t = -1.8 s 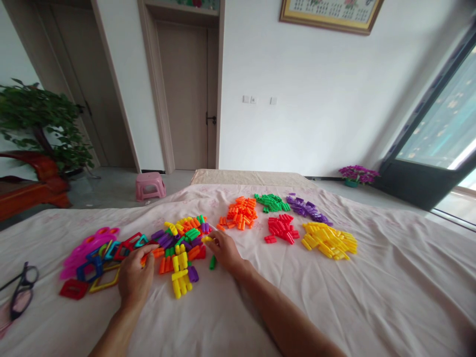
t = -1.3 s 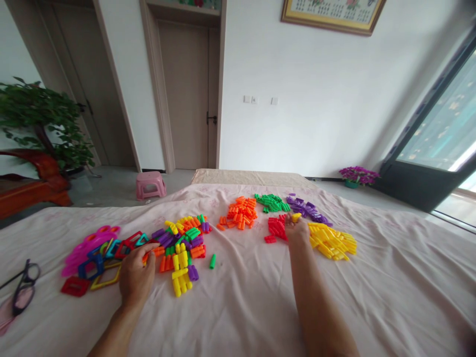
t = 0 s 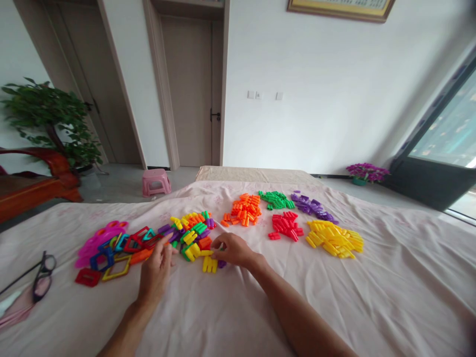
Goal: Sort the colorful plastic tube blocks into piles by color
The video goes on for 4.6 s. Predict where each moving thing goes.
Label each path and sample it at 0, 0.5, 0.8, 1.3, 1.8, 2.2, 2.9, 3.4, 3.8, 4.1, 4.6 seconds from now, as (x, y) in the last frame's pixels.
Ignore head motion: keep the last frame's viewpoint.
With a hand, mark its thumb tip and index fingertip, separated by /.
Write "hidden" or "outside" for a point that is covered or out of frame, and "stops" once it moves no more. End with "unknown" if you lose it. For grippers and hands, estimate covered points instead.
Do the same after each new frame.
long yellow tube block: (206, 253) (224, 224) (282, 207) (327, 230) (382, 259) stops
purple tube block: (222, 263) (222, 263) (222, 263) (222, 263) (221, 258) (229, 239) hidden hidden hidden hidden hidden
left hand: (170, 245)/(170, 235) (152, 247)/(153, 240) stops
right hand: (213, 257)/(212, 249) (228, 225)/(226, 230) (282, 208)/(280, 211) (315, 207)/(316, 209) (224, 267)/(217, 251) (230, 249)/(225, 237) (295, 204)/(303, 202) (228, 254)/(225, 240) (224, 258)/(222, 251) (259, 216)/(259, 215) (240, 222)/(238, 218)

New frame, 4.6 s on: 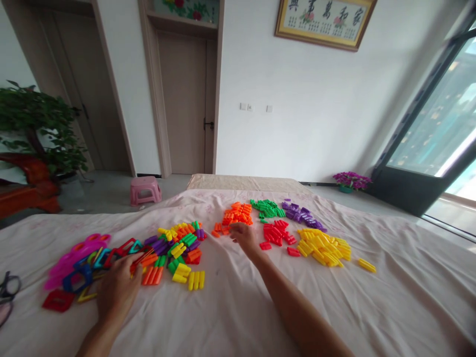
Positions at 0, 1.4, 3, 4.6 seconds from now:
yellow square frame tile: hidden hidden (125, 252) (101, 271)
left hand: (138, 262)/(141, 255) (138, 262)/(140, 254) (115, 260)/(121, 253) (156, 262)/(160, 254)
right hand: (230, 232)/(229, 228) (221, 236)/(222, 230) (195, 283)/(196, 273) (219, 257)/(212, 255)

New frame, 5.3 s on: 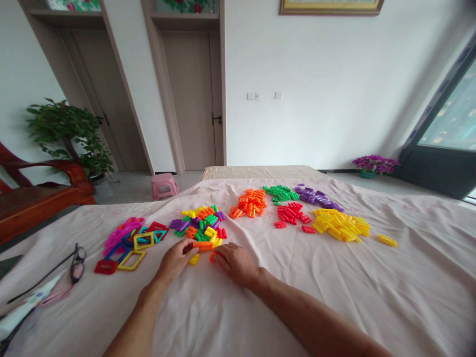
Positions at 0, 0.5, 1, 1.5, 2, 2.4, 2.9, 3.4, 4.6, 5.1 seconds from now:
orange triple tube block: (213, 256) (264, 212) hidden hidden hidden hidden hidden hidden hidden hidden
red tube block: (222, 233) (222, 233) (222, 233) (222, 233) (222, 233) (221, 234) (247, 216) hidden hidden hidden
long yellow double tube block: (216, 242) (216, 242) (216, 242) (216, 242) (216, 242) (216, 242) (216, 242) (216, 242) (219, 249) (263, 211)
right hand: (215, 259)/(212, 258) (268, 208)/(265, 214) (255, 214)/(257, 204) (216, 247)/(213, 246) (243, 222)/(241, 214) (222, 242)/(218, 231) (249, 222)/(248, 212) (286, 211)/(286, 205) (218, 257)/(211, 241) (258, 213)/(262, 210)

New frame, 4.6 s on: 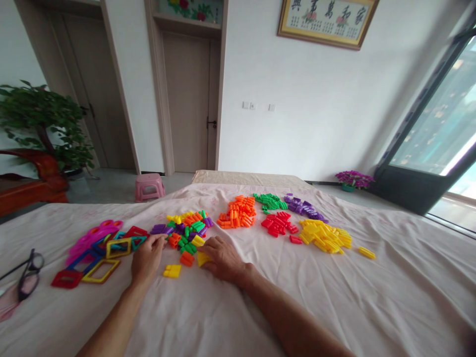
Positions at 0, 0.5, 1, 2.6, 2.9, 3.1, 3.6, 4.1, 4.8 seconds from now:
long yellow double tube block: (204, 259) (252, 219) (320, 225) (368, 270) (368, 270) (368, 270) (368, 270) (368, 270) (363, 272)
bunch of mixed-color tube blocks: (186, 232) (186, 232) (186, 232) (192, 247) (196, 251) (195, 252) (195, 251) (201, 250) (194, 249)
left hand: (164, 237)/(166, 236) (163, 238)/(164, 237) (158, 237)/(159, 235) (213, 233)/(218, 227) (199, 225)/(202, 221) (185, 235)/(186, 227) (184, 224)/(187, 221) (188, 282)/(195, 250) (238, 275)/(244, 253)
right hand: (202, 268)/(196, 250) (247, 221)/(251, 218) (322, 218)/(318, 213) (230, 235)/(226, 231) (224, 242)/(221, 230) (219, 250)/(216, 234) (226, 237)/(221, 232) (238, 232)/(232, 229) (358, 258)/(374, 254)

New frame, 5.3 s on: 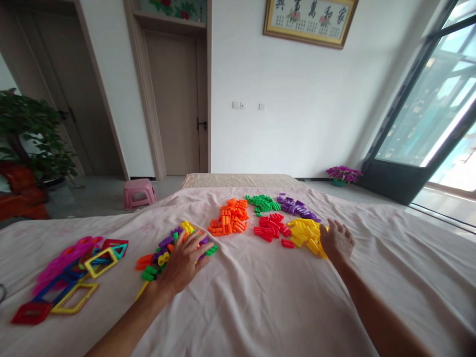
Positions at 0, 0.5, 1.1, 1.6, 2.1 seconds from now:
green double tube block: (212, 250) (209, 250) (243, 216) (259, 211) hidden
left hand: (205, 253)/(212, 242) (145, 244)/(151, 243) (151, 245)/(154, 244) stops
right hand: (322, 224)/(325, 219) (210, 258)/(204, 250) (244, 211)/(244, 219) (261, 210)/(259, 209) (253, 214)/(252, 217)

